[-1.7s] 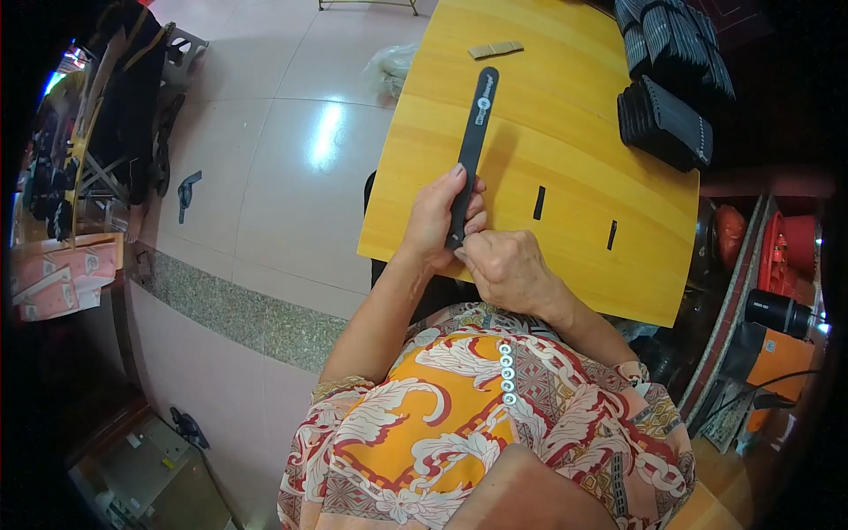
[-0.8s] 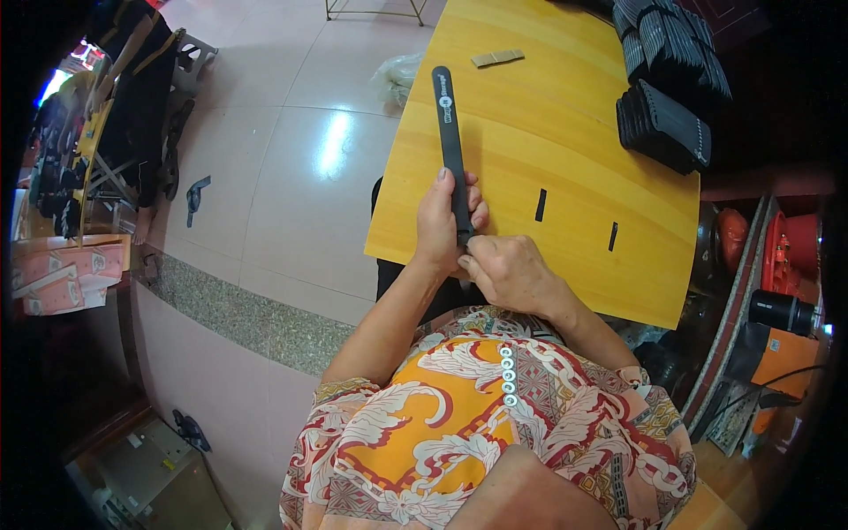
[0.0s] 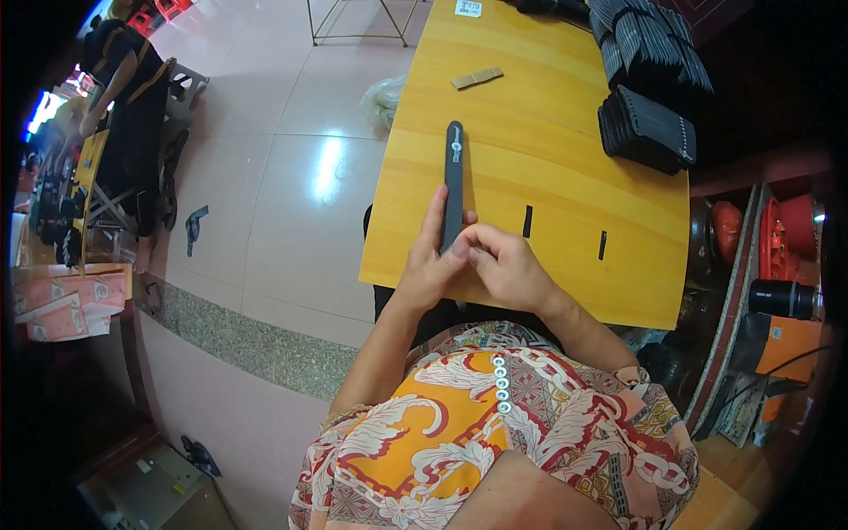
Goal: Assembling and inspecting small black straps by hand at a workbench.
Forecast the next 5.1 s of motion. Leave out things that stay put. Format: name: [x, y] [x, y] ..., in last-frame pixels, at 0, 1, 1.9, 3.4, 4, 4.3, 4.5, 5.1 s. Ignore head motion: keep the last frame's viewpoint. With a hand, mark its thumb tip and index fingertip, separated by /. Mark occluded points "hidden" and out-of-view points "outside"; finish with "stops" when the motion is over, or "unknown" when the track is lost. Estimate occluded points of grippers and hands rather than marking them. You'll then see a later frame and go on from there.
stack of black straps: [453, 189] [453, 188] [477, 182] [458, 175] [466, 175] [464, 185] [458, 188] [492, 226]
black strap with white logo: hidden hidden [476, 182] [463, 173] [470, 172] [473, 182] [473, 183] [519, 199]
small thin metal pick: hidden [461, 258] [472, 232] hidden [521, 202] [460, 227] hidden hidden
left hand: [453, 232]/[443, 191] [466, 267]/[444, 196] [461, 253]/[450, 196] [451, 231]/[451, 200] [453, 233]/[448, 199] [446, 233]/[457, 207] [443, 231]/[450, 203] [476, 255]/[485, 225]
right hand: [471, 253]/[464, 245] [467, 254]/[459, 251] [479, 227]/[468, 222] [473, 183]/[467, 171] [524, 212]/[519, 201] [473, 237]/[466, 221] [466, 234]/[458, 221] [530, 155]/[535, 164]

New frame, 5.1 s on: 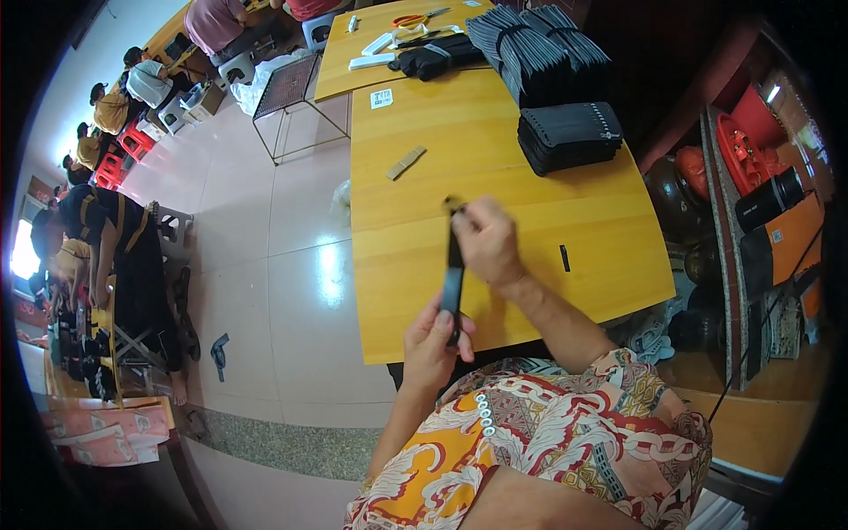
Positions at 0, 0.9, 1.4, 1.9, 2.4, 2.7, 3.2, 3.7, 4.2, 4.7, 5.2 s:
stack of black straps: [453, 285] [345, 279] [386, 262] [389, 258] [388, 257] [388, 256] [389, 255] [402, 253] [416, 255] [417, 253] [402, 261]
black strap with white logo: [454, 258] [635, 191] [499, 206] stops
small thin metal pick: hidden hidden [460, 219] [415, 302] [414, 302] [415, 301] [415, 305] [418, 305] [419, 307] [422, 310] [424, 318]
left hand: [446, 314]/[450, 286] [357, 322]/[363, 298] [375, 288]/[394, 278] [372, 282]/[396, 281] [375, 279]/[398, 288] [377, 279]/[399, 288] [382, 279]/[402, 288] [392, 278]/[412, 284] [400, 280]/[420, 288] [405, 280]/[422, 292] [399, 272]/[421, 281]
right hand: [460, 214]/[468, 220] [597, 168]/[596, 168] [465, 217]/[468, 214] [429, 300]/[425, 294] [427, 301]/[420, 295] [429, 301]/[423, 295] [426, 300]/[419, 296] [426, 300]/[423, 299] [423, 308]/[424, 302] [428, 306]/[428, 303] [431, 317]/[437, 310]

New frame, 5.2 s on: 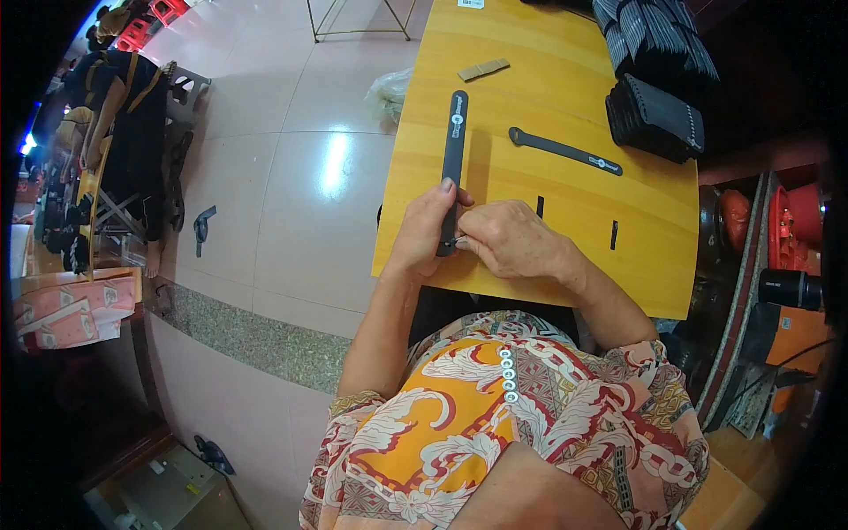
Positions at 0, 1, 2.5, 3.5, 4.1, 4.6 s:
stack of black straps: [452, 170] [412, 178] [450, 192] [454, 198] [460, 196] [456, 211]
black strap with white logo: hidden hidden [449, 197] [470, 196] [474, 195] [471, 206]
small thin metal pick: [457, 241] hidden [461, 252] [485, 188] hidden hidden
left hand: [445, 181]/[465, 198] [410, 188]/[436, 194] [467, 265]/[453, 211] [436, 261]/[432, 218] [424, 233]/[439, 227] [442, 233]/[462, 230]
right hand: [466, 243]/[474, 237] [462, 268]/[465, 266] [462, 240]/[452, 250] [499, 186]/[489, 185] [472, 235]/[468, 212] [458, 227]/[459, 224]

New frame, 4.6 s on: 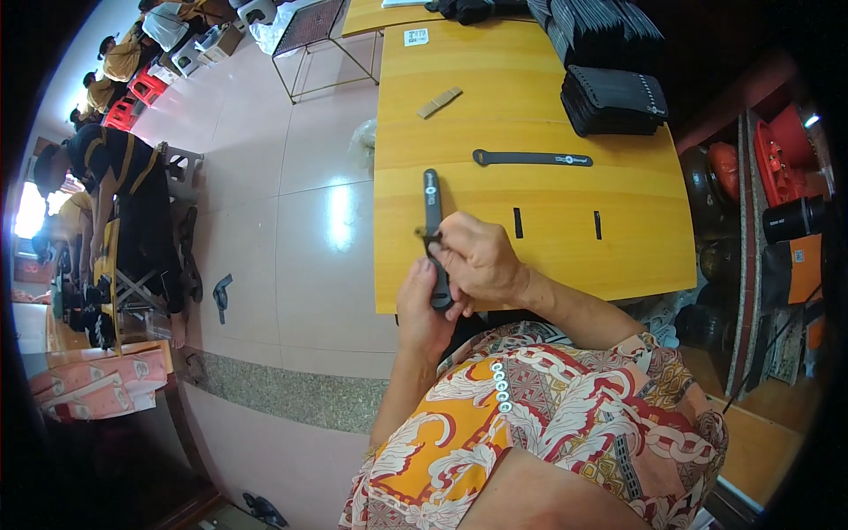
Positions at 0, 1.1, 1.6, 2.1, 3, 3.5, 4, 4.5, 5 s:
stack of black straps: [436, 241] [425, 216] [420, 219] [423, 209] [430, 209] [438, 210] [452, 212] [457, 214] [456, 220]
black strap with white logo: [433, 236] [558, 185] [531, 167] stops
small thin metal pick: hidden [518, 192] hidden hidden [449, 264] [446, 267] [451, 271] [457, 271] [463, 272]
left hand: [427, 264]/[446, 257] [410, 244]/[434, 237] [407, 248]/[434, 237] [414, 240]/[435, 230] [422, 242]/[440, 244] [428, 243]/[445, 241] [441, 245]/[457, 245] [448, 246]/[460, 250] [439, 247]/[458, 254]
right hand: [441, 256]/[441, 253] [531, 190]/[536, 195] [518, 173]/[523, 167] [482, 221]/[481, 216] [461, 265]/[454, 257] [460, 270]/[457, 267] [463, 268]/[460, 266] [466, 272]/[467, 271] [474, 271]/[471, 265]

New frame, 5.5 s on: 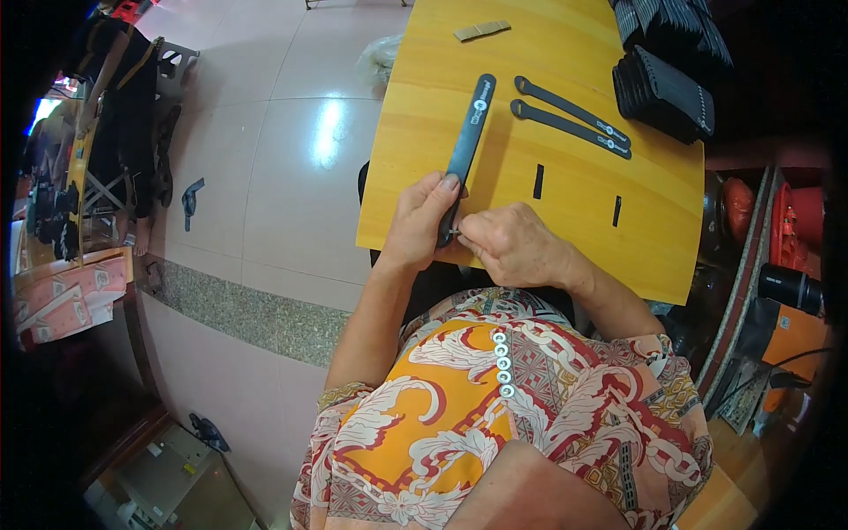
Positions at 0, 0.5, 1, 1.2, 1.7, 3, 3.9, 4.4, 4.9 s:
stack of black straps: [464, 155] [472, 158] [445, 152] [441, 150] [443, 156] [443, 159] [444, 155] [455, 147] [466, 148]
black strap with white logo: hidden hidden hidden hidden hidden [445, 159] [446, 154] [457, 146] [468, 147]
small thin metal pick: [456, 235] [461, 239] [467, 241] [469, 241] [475, 242] [471, 229] [469, 217] [470, 185] [470, 156]
left hand: [453, 180]/[463, 200] [466, 180]/[472, 201] [446, 172]/[459, 186] [444, 174]/[457, 186] [454, 179]/[436, 155] [473, 239]/[461, 190] [456, 233]/[447, 179] [440, 213]/[408, 167] [445, 212]/[439, 169]
right hand: [468, 247]/[479, 244] [473, 252]/[481, 248] [471, 255]/[477, 257] [470, 256]/[476, 259] [485, 246]/[484, 237] [475, 218]/[462, 221] [471, 207]/[463, 209] [451, 206]/[448, 189] [486, 152]/[476, 143]

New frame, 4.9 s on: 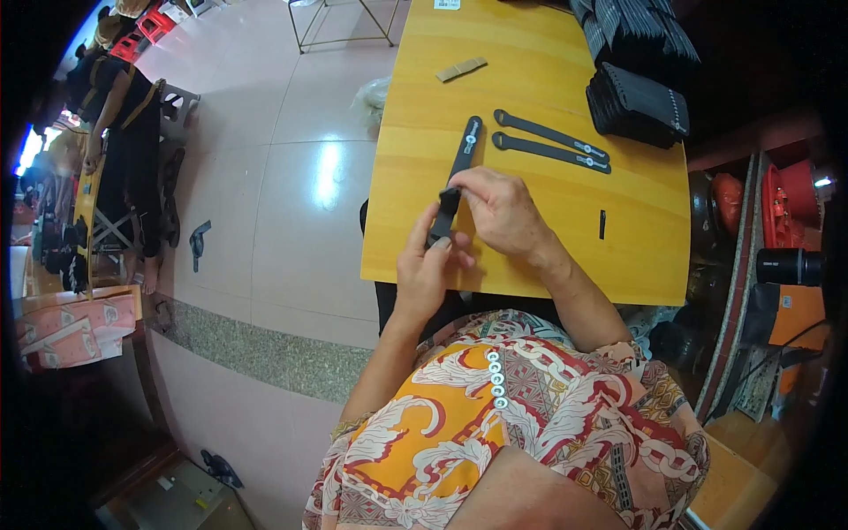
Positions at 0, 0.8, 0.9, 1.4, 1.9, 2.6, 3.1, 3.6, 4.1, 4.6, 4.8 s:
stack of black straps: [456, 182] [470, 195] [491, 210] [431, 209] [421, 177] [428, 180] [437, 177] stops
black strap with white logo: [456, 180] [476, 194] [498, 199] [731, 184] [570, 180] [554, 183] stops
small thin metal pick: [460, 188] hidden hidden hidden [532, 179] [449, 238] stops
left hand: [441, 241]/[434, 203] [462, 233]/[472, 215] [481, 240]/[490, 222] [406, 250]/[430, 239] [399, 201]/[419, 199] [410, 203]/[431, 206] [422, 206]/[439, 198] stops
right hand: [473, 184]/[464, 176] [471, 218]/[473, 217] [499, 192]/[504, 198] [730, 171]/[732, 179] [542, 181]/[541, 182] [463, 242]/[461, 234] stops

